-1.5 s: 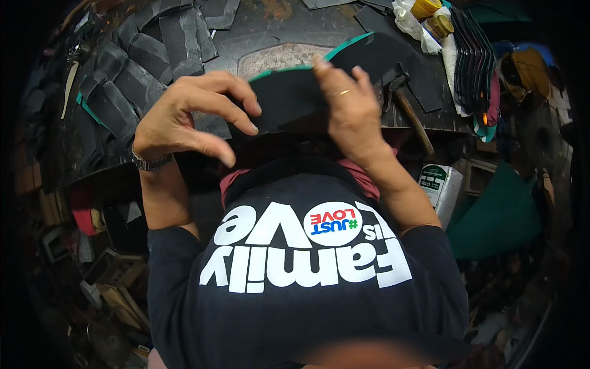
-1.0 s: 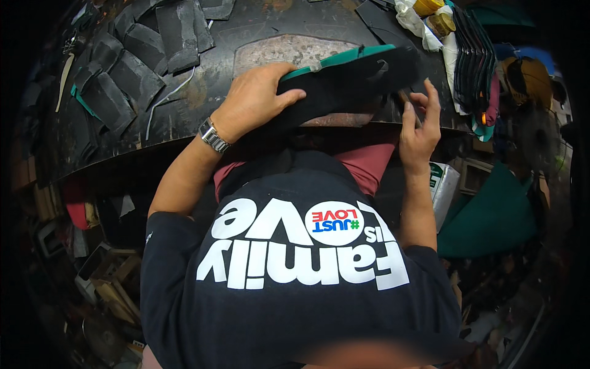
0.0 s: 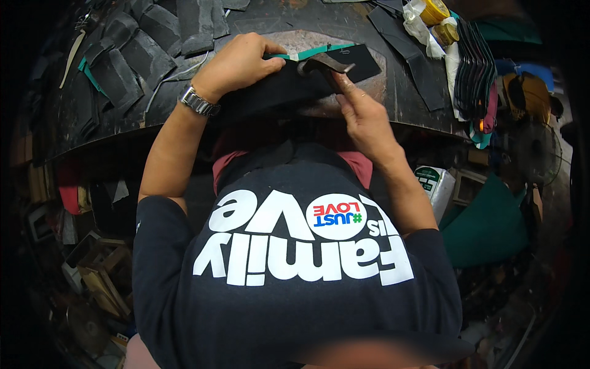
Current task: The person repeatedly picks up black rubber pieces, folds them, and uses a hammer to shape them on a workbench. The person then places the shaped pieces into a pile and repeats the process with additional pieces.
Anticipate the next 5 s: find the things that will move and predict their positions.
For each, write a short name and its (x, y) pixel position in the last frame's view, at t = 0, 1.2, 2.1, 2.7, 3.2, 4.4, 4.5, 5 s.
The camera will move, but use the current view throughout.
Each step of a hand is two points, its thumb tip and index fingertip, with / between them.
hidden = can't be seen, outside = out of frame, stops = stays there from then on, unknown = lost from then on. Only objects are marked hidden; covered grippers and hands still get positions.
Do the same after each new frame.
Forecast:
black rubber piece with green edge: (290, 85) (280, 86) (295, 78) (292, 83) (347, 69) (359, 65) (359, 65) (359, 70)
claw hammer with wooden handle: (339, 83) (378, 92) (385, 77) (335, 106) (394, 90) (322, 79) (326, 73) (391, 88)
left hand: (279, 65)/(280, 53) (342, 50)/(343, 45) (243, 51)/(238, 36) (254, 83)/(254, 59) (312, 62)/(314, 42) (268, 64)/(268, 46) (276, 64)/(277, 46) (325, 77)/(330, 46)
right hand: (340, 100)/(335, 72) (380, 110)/(382, 89) (385, 93)/(390, 69) (339, 126)/(337, 100) (388, 112)/(395, 86) (329, 97)/(322, 71) (333, 93)/(327, 67) (390, 103)/(395, 79)

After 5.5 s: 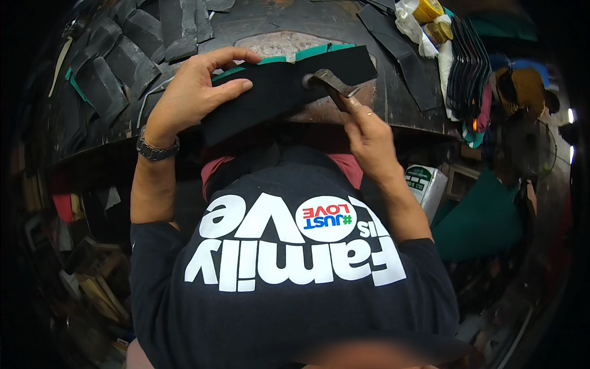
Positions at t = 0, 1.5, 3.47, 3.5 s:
black rubber piece with green edge: (290, 86) (497, 90) hidden hidden
claw hammer with wooden handle: (339, 100) (398, 104) stops
left hand: (246, 86)/(256, 62) (235, 70)/(240, 61) (251, 85)/(254, 79) (252, 86)/(255, 79)
right hand: (346, 119)/(342, 94) (512, 85)/(513, 81) (303, 4)/outside (302, 5)/outside

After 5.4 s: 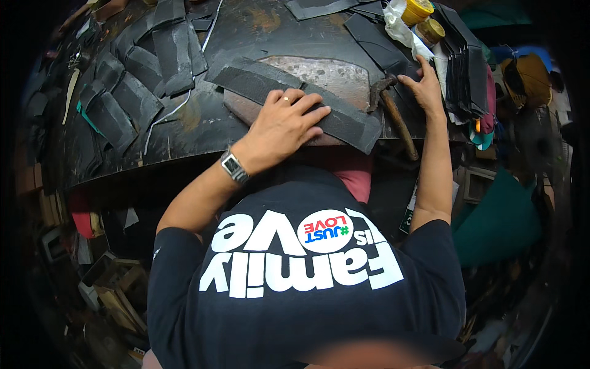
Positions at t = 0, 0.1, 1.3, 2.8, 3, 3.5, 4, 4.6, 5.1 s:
gray-black strip with glued edges: (297, 101) (296, 102) (285, 116) (276, 98) (276, 98) (276, 98) (276, 98) (278, 97) (279, 95)
black stitched rubber piece: (389, 52) (390, 53) (404, 39) (278, 126) (280, 122) stops
left hand: (319, 134)/(327, 108) (316, 130)/(327, 107) (310, 140)/(307, 93) (261, 107)/(256, 98) (267, 104)/(262, 98) (265, 111)/(260, 103) (265, 111)/(260, 104) (266, 111)/(259, 104) (268, 103)/(262, 79)
right hand: (398, 76)/(415, 56) (402, 75)/(415, 58) (456, 73)/(457, 49) (304, 105)/(313, 97) (303, 103)/(313, 96) (302, 108)/(311, 98) (303, 108)/(312, 99) (301, 105)/(312, 97) (301, 104)/(312, 95)

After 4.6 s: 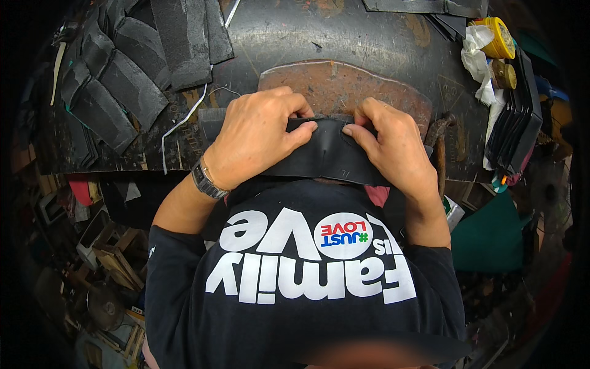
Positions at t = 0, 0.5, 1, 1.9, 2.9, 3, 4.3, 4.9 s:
gray-black strip with glued edges: (327, 117) (330, 117) (328, 144) (360, 138) (341, 129) (341, 130) hidden hidden
black stitched rubber piece: (324, 151) (327, 150) (311, 172) (310, 175) (298, 171) (298, 172) (312, 163) (313, 162)
left hand: (307, 127)/(298, 114) (311, 117)/(311, 88) (315, 151)/(331, 122) (308, 171)/(350, 141) (299, 169)/(337, 105) (299, 169)/(332, 104) (306, 157)/(326, 135) (304, 158)/(320, 134)
right hand: (351, 129)/(366, 124) (350, 125)/(366, 119) (343, 161)/(346, 134) (380, 171)/(384, 136) (357, 156)/(349, 136) (357, 157)/(349, 137) (378, 122)/(401, 88) (372, 120)/(370, 100)

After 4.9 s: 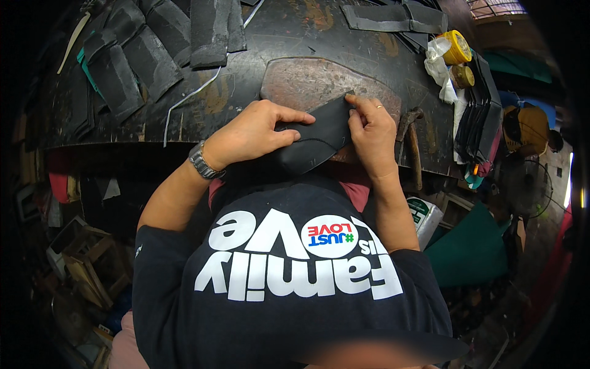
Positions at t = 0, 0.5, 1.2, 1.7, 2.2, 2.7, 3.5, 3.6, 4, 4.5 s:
gray-black strip with glued edges: hidden hidden (366, 82) (392, 65) (376, 62) (385, 60) (361, 71) (358, 72) hidden hidden
black stitched rubber piece: (302, 148) (306, 145) (343, 113) (358, 114) (348, 117) (347, 115) (337, 116) (332, 114) (328, 116) (329, 122)
left hand: (296, 138)/(310, 121) (293, 137)/(309, 105) (312, 117)/(312, 114) (330, 123)/(331, 109) (339, 117)/(340, 106) (344, 112)/(351, 105) (328, 102)/(336, 95) (326, 93)/(332, 82) (326, 90)/(329, 76) (329, 85)/(329, 71)
right hand: (352, 114)/(350, 96) (329, 138)/(361, 88) (362, 160)/(385, 108) (394, 82)/(376, 74) (378, 80)/(364, 80) (385, 77)/(372, 66) (360, 133)/(386, 81) (356, 137)/(381, 81) (349, 137)/(374, 81) (353, 126)/(377, 78)

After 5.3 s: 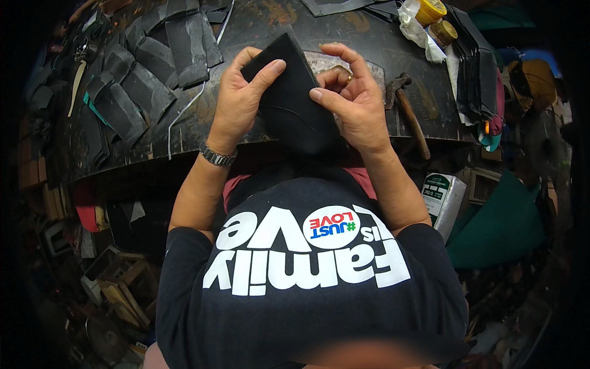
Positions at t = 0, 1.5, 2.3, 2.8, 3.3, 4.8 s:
claw hammer with wooden handle: (410, 114) (410, 114) (410, 114) (407, 109) (350, 96) (380, 82)
black stitched rubber piece: (295, 109) (279, 123) (316, 102) (324, 95) (304, 100) (297, 110)
left hand: (278, 64)/(275, 62) (269, 81)/(276, 75) (248, 167)/(254, 153) (301, 93)/(291, 75) (286, 83)/(288, 67) (272, 100)/(275, 82)
right hand: (311, 94)/(323, 45) (297, 147)/(293, 81) (300, 151)/(303, 98) (401, 117)/(413, 97) (359, 115)/(360, 82) (381, 96)/(385, 72)

